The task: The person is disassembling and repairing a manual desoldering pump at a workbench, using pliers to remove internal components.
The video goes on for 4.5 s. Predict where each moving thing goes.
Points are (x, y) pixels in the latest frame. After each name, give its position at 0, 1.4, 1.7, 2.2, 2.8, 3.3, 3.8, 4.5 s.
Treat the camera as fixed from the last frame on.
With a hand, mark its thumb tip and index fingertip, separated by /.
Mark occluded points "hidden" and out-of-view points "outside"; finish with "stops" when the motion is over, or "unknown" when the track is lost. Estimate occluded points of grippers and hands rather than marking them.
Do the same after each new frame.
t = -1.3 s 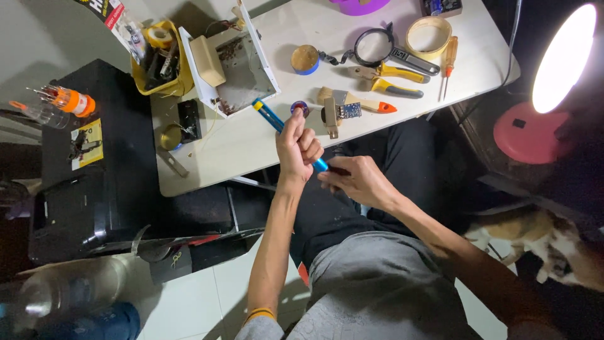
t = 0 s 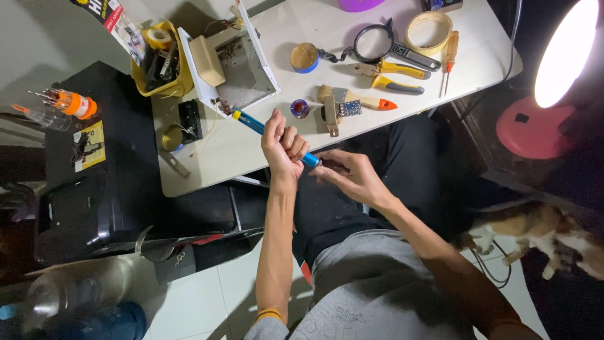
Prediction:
blue desoldering pump with yellow end: (277, 139) (286, 131) (292, 134) (285, 139) (288, 137) (297, 132) (287, 135) (290, 130)
left hand: (277, 109)/(275, 140) (288, 102)/(285, 132) (269, 106)/(291, 136) (256, 118)/(285, 139) (260, 116)/(284, 137) (279, 100)/(295, 132) (263, 111)/(289, 136) (268, 104)/(290, 130)
right hand: (316, 172)/(314, 162) (322, 158)/(315, 155) (325, 158)/(317, 167) (319, 164)/(319, 148) (326, 160)/(325, 145) (322, 161)/(317, 181) (321, 169)/(324, 154) (314, 165)/(318, 165)

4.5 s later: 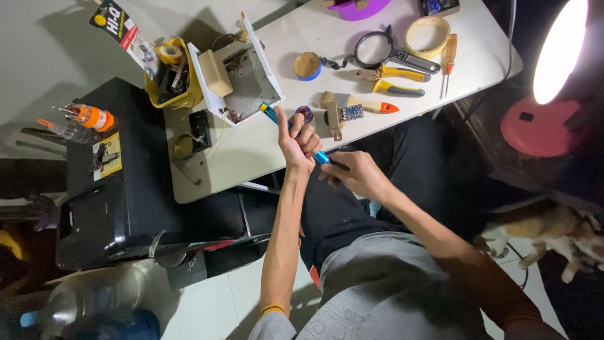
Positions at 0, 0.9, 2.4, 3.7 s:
blue desoldering pump with yellow end: (294, 135) (293, 132) (288, 145) (284, 151)
left hand: (272, 110)/(294, 135) (269, 108)/(291, 132) (259, 127)/(288, 147) (256, 134)/(285, 153)
right hand: (319, 168)/(322, 168) (325, 164)/(326, 164) (328, 165)/(331, 151) (327, 173)/(328, 165)

